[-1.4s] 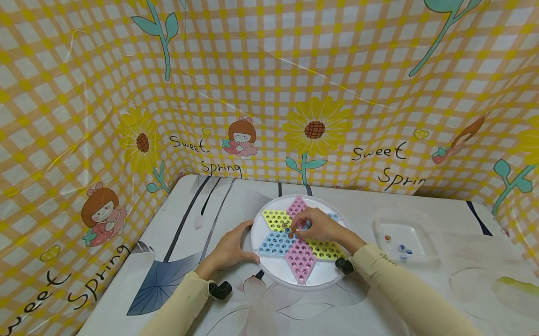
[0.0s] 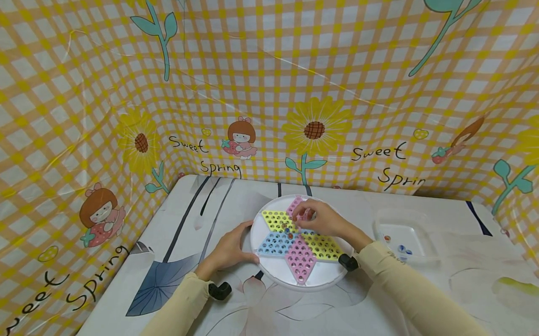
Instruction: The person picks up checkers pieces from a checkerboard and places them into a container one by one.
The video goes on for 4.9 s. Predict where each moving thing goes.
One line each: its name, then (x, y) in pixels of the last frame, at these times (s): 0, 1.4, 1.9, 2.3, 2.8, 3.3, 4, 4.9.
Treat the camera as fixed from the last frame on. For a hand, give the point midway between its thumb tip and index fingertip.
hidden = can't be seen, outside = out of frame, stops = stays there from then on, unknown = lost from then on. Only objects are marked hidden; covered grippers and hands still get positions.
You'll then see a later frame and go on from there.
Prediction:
red glass marble: (294, 219) (308, 212) (325, 210) (342, 209) (368, 206) (393, 208) (400, 213) (395, 218)
right hand: (309, 221) (323, 215) (338, 212) (354, 211) (379, 208) (404, 211) (410, 214) (405, 219)

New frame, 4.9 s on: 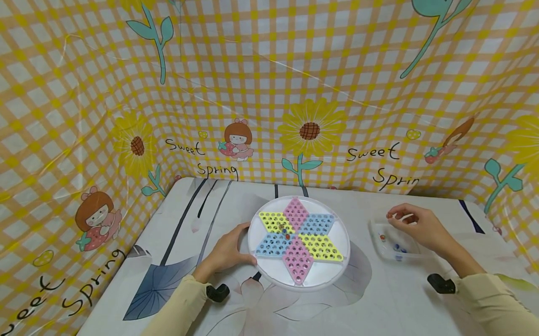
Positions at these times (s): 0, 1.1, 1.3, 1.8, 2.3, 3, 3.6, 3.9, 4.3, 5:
red glass marble: (389, 217) (388, 238) (388, 238) (388, 238) hidden hidden hidden hidden hidden hidden
right hand: (400, 217) (397, 209) (395, 208) (383, 204) (365, 199) (337, 204) (316, 214) (312, 219) (307, 223) (302, 232)

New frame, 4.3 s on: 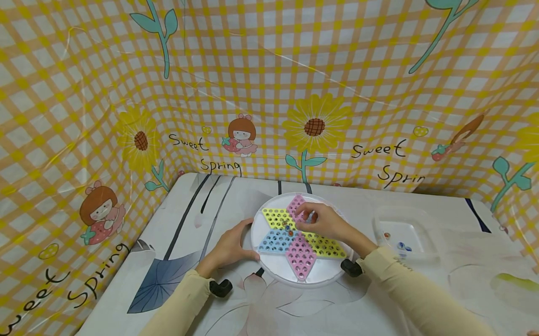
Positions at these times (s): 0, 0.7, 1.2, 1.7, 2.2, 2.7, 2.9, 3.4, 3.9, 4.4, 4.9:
red glass marble: (291, 233) (291, 233) (291, 233) (291, 232) (292, 231) (291, 223) (290, 220) (290, 218) (299, 213) (323, 207) (351, 205)
right hand: (310, 221) (305, 229) (305, 234) (305, 234) (307, 232) (305, 224) (304, 222) (304, 219) (314, 214) (336, 209) (362, 206)

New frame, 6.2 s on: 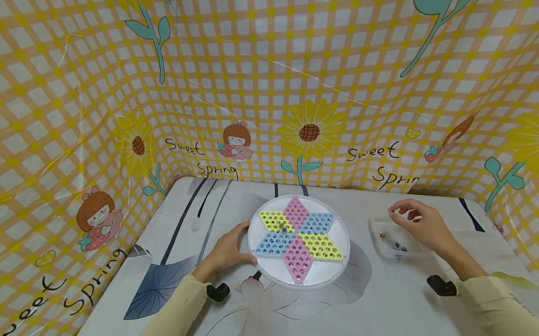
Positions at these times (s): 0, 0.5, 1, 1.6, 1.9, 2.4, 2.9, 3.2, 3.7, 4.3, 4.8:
red glass marble: (391, 210) (391, 212) (386, 213) (387, 236) stops
right hand: (402, 211) (402, 212) (399, 212) (399, 210) (398, 207) (392, 202) (380, 196) (367, 196) (340, 199) (313, 210) (302, 218)

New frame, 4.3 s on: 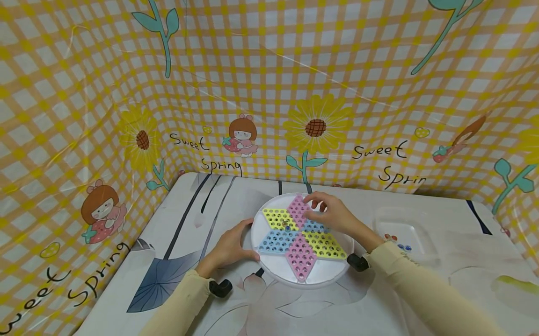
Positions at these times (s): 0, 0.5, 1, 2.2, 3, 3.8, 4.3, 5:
blue glass marble: (287, 229) (287, 229) (287, 229) (287, 228) (289, 218) (308, 211) (353, 202) (398, 205)
right hand: (318, 208) (306, 217) (302, 225) (302, 230) (303, 220) (322, 212) (365, 204) (408, 206)

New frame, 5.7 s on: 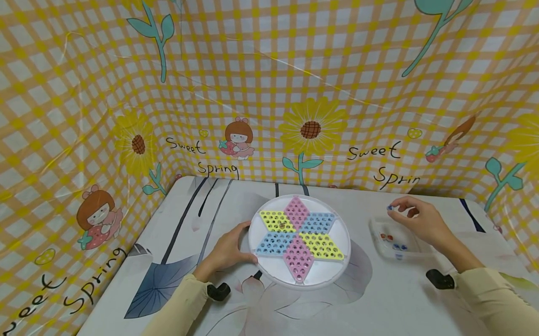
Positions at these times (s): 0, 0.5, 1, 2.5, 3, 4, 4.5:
blue glass marble: (390, 208) (388, 230) stops
right hand: (401, 208) (400, 210) (397, 207) (339, 197) (318, 203) (300, 214) (295, 223)

